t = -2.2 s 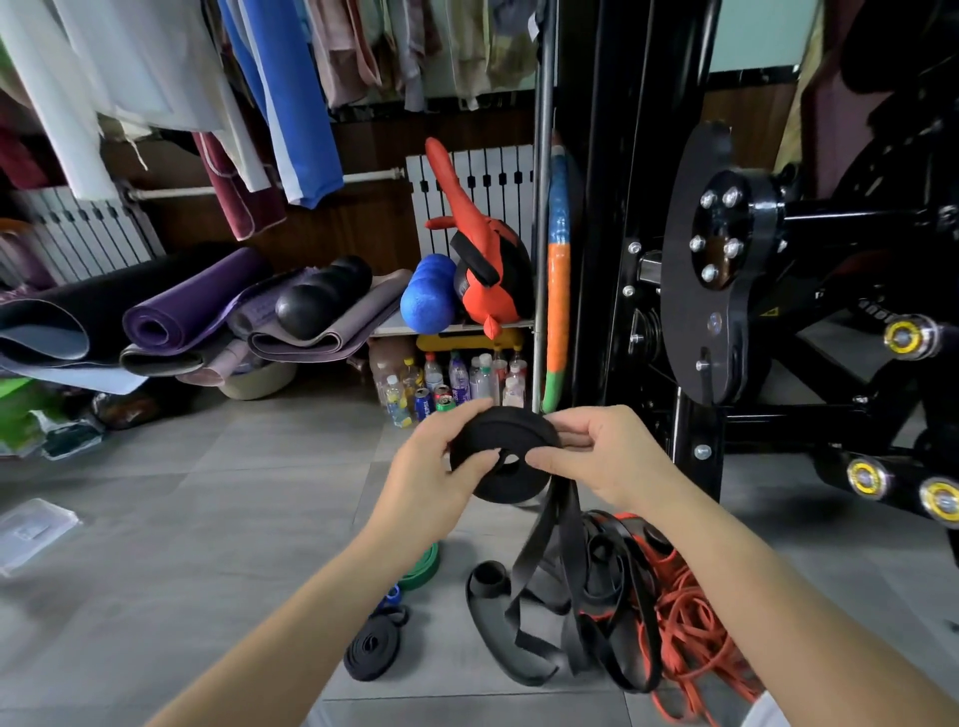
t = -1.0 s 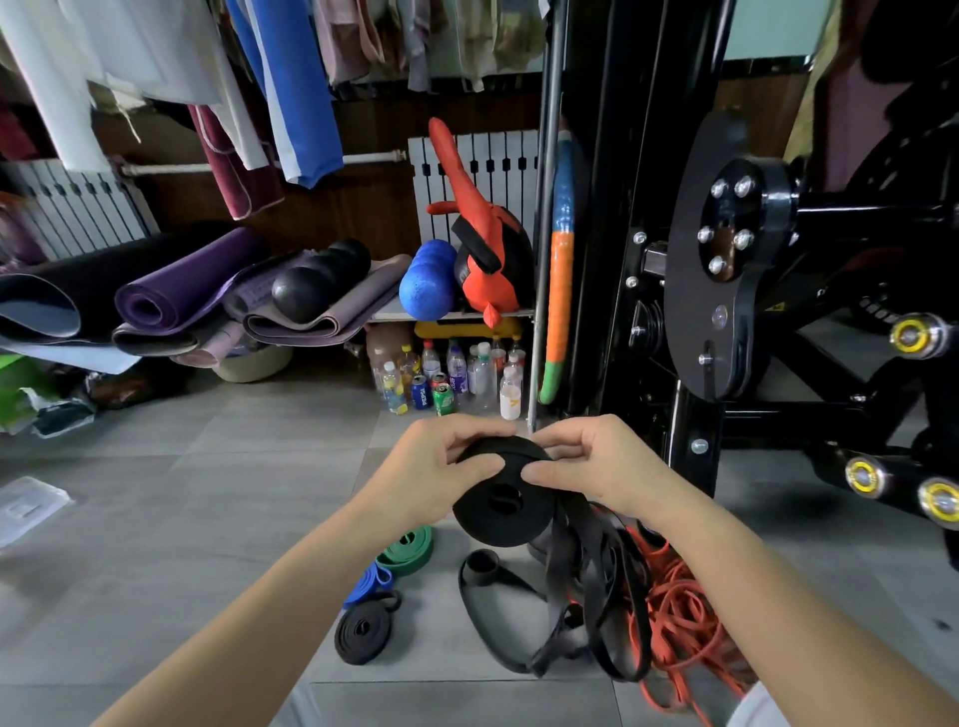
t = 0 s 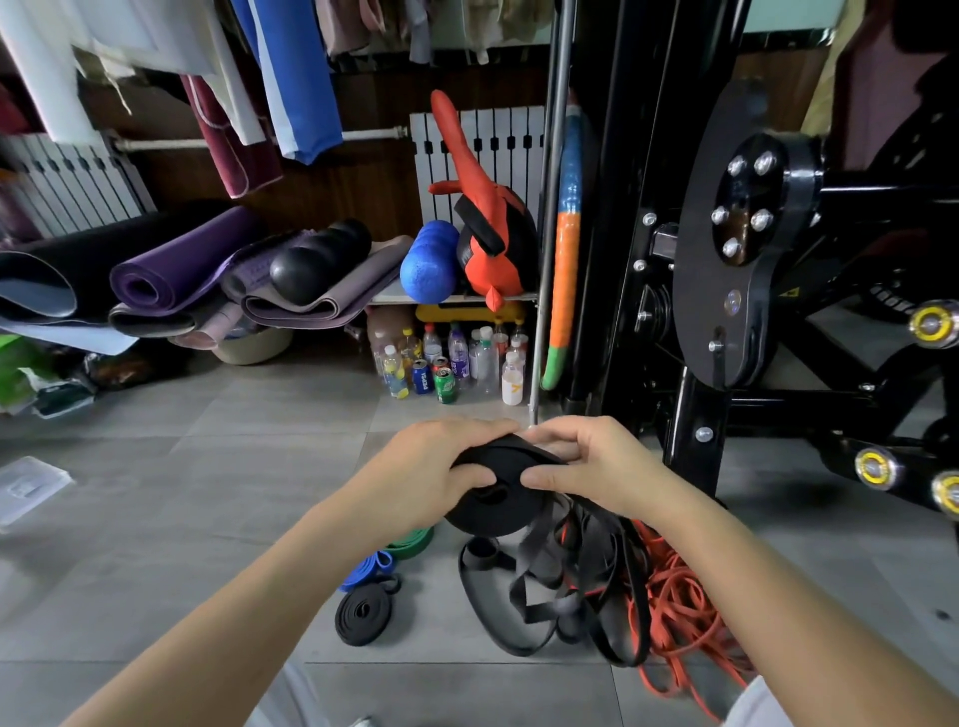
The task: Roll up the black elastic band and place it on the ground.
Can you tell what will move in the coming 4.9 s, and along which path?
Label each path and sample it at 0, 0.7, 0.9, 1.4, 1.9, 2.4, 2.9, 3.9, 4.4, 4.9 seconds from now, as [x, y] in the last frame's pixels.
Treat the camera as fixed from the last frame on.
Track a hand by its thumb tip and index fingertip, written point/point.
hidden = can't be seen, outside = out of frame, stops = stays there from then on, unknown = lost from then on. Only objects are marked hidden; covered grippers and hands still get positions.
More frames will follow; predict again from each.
black elastic band: [498, 492] [393, 378] [385, 388] [374, 387] [398, 400] [478, 451] [484, 458] [492, 459] [492, 460] [502, 487]
left hand: [488, 468]/[522, 415] [374, 367]/[377, 319] [367, 377]/[371, 331] [353, 377]/[351, 335] [380, 387]/[387, 338] [462, 434]/[489, 380] [470, 448]/[477, 417] [470, 457]/[475, 413] [471, 462]/[472, 428] [491, 460]/[538, 417]
right hand: [519, 482]/[512, 446] [570, 581]/[570, 576] [618, 522]/[614, 537] [616, 531]/[628, 536] [617, 527]/[629, 540] [500, 441]/[502, 403] [518, 466]/[518, 434] [534, 487]/[523, 446] [528, 467]/[521, 434] [522, 478]/[520, 440]

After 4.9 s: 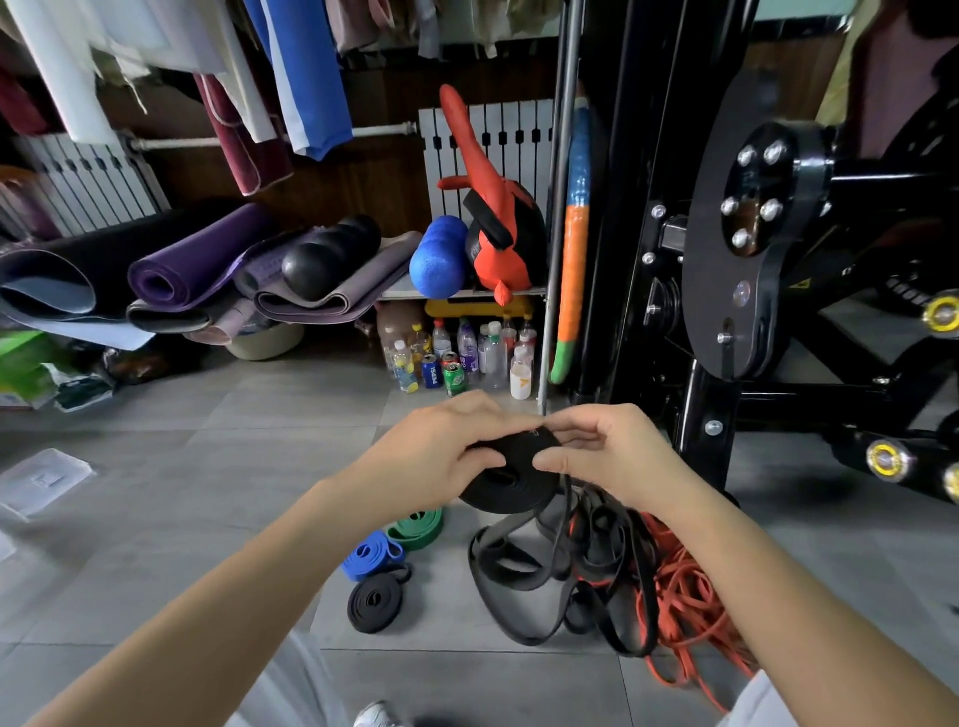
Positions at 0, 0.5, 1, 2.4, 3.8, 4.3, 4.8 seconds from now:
black elastic band: [509, 474] [506, 469] [506, 471] [500, 450] [517, 498] [492, 450] [453, 398]
left hand: [499, 447]/[545, 405] [491, 458]/[499, 410] [502, 459]/[521, 402] [488, 434]/[475, 380] [515, 424]/[525, 438] [481, 410]/[490, 416] [440, 367]/[449, 376]
right hand: [529, 464]/[527, 427] [542, 471]/[537, 438] [530, 468]/[522, 424] [551, 429]/[549, 403] [546, 472]/[549, 444] [536, 406]/[527, 398] [468, 390]/[489, 378]

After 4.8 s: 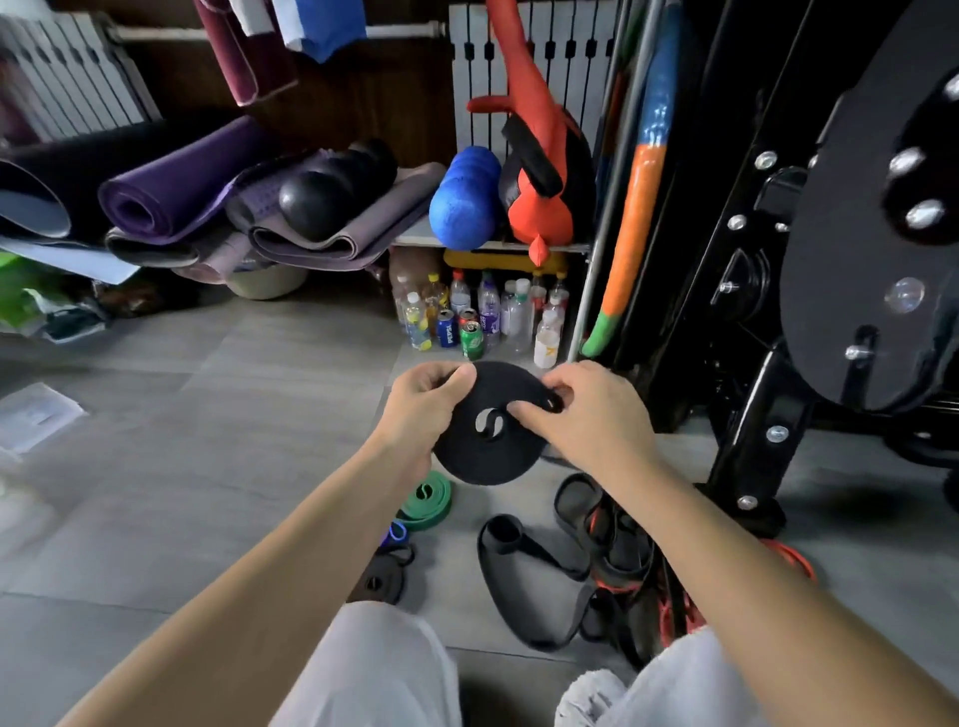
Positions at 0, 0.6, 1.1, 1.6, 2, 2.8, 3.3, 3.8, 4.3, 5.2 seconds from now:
black elastic band: [490, 423] [428, 553] [372, 610] [302, 588] [299, 552] [321, 553] [324, 563] stops
wide black elastic band: [527, 582] [527, 582] [527, 582] [527, 582] [527, 582] [527, 582] [527, 582] [527, 582] [519, 560] [657, 476]
left hand: [471, 366]/[483, 379] [422, 554]/[430, 559] [361, 642]/[360, 628] [295, 608]/[284, 593] [291, 571]/[280, 555] [350, 589]/[306, 554] [349, 601]/[300, 562] [466, 575]/[444, 540] [508, 580]/[494, 536] [662, 379]/[654, 370]
right hand: [508, 403]/[535, 384] [444, 561]/[448, 537] [386, 626]/[401, 599] [307, 600]/[347, 583] [311, 578]/[330, 571] [345, 605]/[353, 585] [380, 600]/[379, 587] [526, 555]/[536, 527] [531, 572]/[535, 567] [631, 466]/[632, 410]

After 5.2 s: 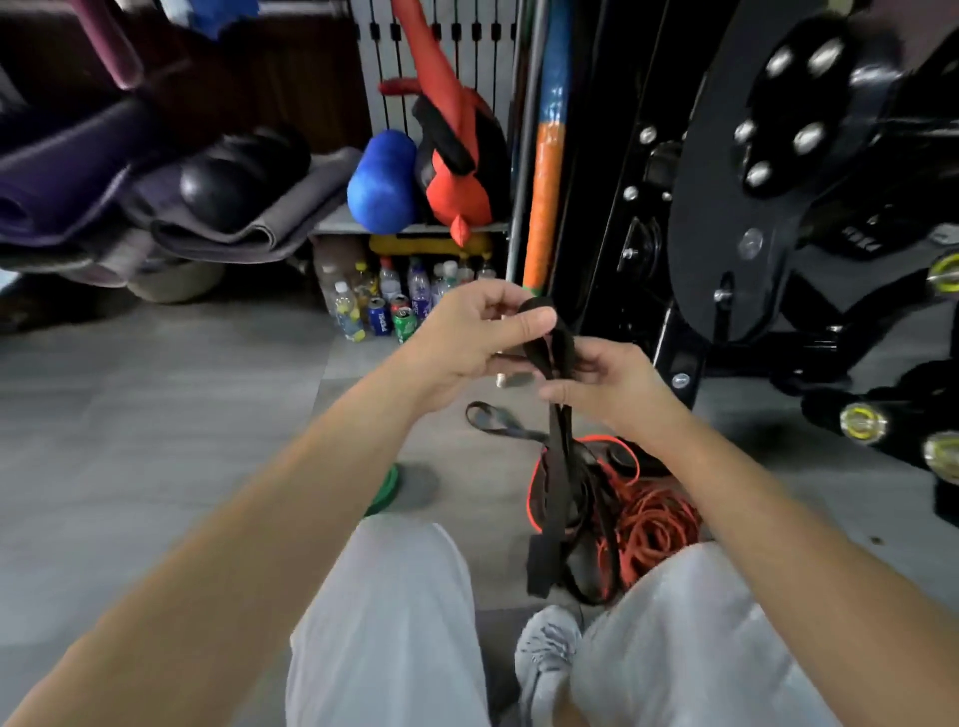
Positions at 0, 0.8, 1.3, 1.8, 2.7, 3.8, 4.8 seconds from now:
wide black elastic band: [554, 405] [527, 436] [518, 396] [522, 479] [521, 423] [538, 440] [535, 469]
left hand: [547, 320]/[541, 313] [536, 461]/[534, 438] [510, 406]/[518, 380] [519, 496]/[519, 461] [512, 435]/[513, 395] [524, 462]/[530, 416] [541, 489]/[543, 418]
right hand: [534, 400]/[531, 353] [518, 452]/[514, 403] [504, 436]/[507, 384] [509, 492]/[513, 468] [517, 453]/[513, 412] [528, 478]/[540, 423] [534, 492]/[523, 446]

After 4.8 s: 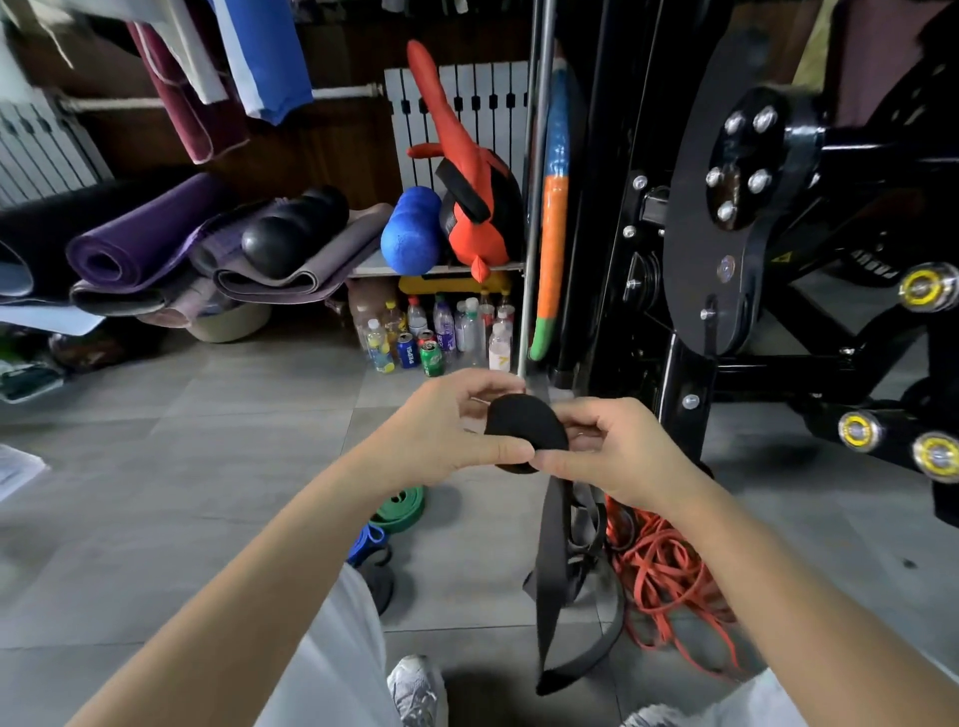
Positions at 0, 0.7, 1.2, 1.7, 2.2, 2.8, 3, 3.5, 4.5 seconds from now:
wide black elastic band: [526, 433] [515, 441] [524, 436] [519, 426] [482, 268] [481, 361] [491, 357] [548, 380] [533, 371]
left hand: [534, 454]/[534, 398] [496, 444]/[506, 409] [512, 447]/[515, 411] [517, 438]/[520, 401] [466, 271]/[473, 250] [485, 374]/[487, 335] [492, 371]/[498, 329] [541, 397]/[532, 349] [524, 385]/[515, 352]
right hand: [530, 461]/[520, 423] [542, 490]/[535, 435] [537, 468]/[528, 430] [539, 481]/[536, 427] [495, 312]/[502, 261] [494, 384]/[483, 345] [518, 412]/[510, 374] [559, 397]/[551, 353] [553, 399]/[554, 353]

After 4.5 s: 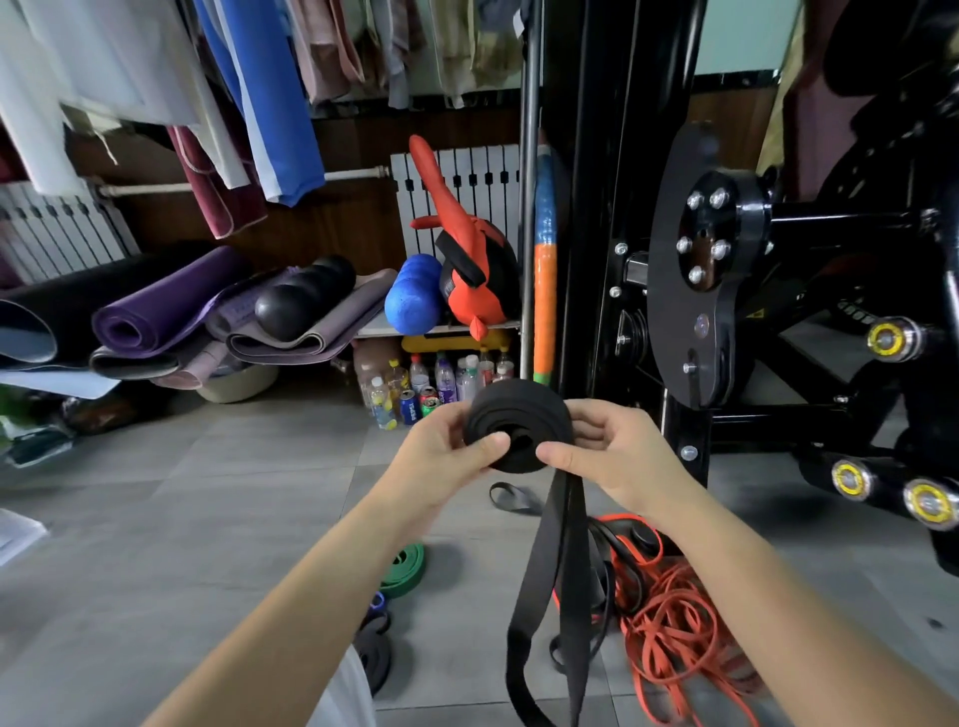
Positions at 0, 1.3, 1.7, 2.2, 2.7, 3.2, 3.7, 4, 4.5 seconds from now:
wide black elastic band: [518, 427] [521, 468] [515, 454] [530, 498] [524, 455] [527, 453] [538, 497] [520, 522] [507, 409]
left hand: [510, 440]/[502, 410] [509, 483]/[543, 393] [509, 456]/[521, 386] [523, 520]/[526, 430] [520, 463]/[507, 412] [515, 462]/[500, 417] [536, 512]/[536, 411] [515, 538]/[505, 495] [497, 434]/[492, 386]
right hand: [537, 453]/[536, 410] [522, 477]/[516, 445] [532, 496]/[534, 439] [538, 514]/[527, 474] [539, 490]/[538, 418] [553, 469]/[555, 418] [539, 518]/[531, 468] [518, 539]/[530, 481] [593, 576]/[596, 587]

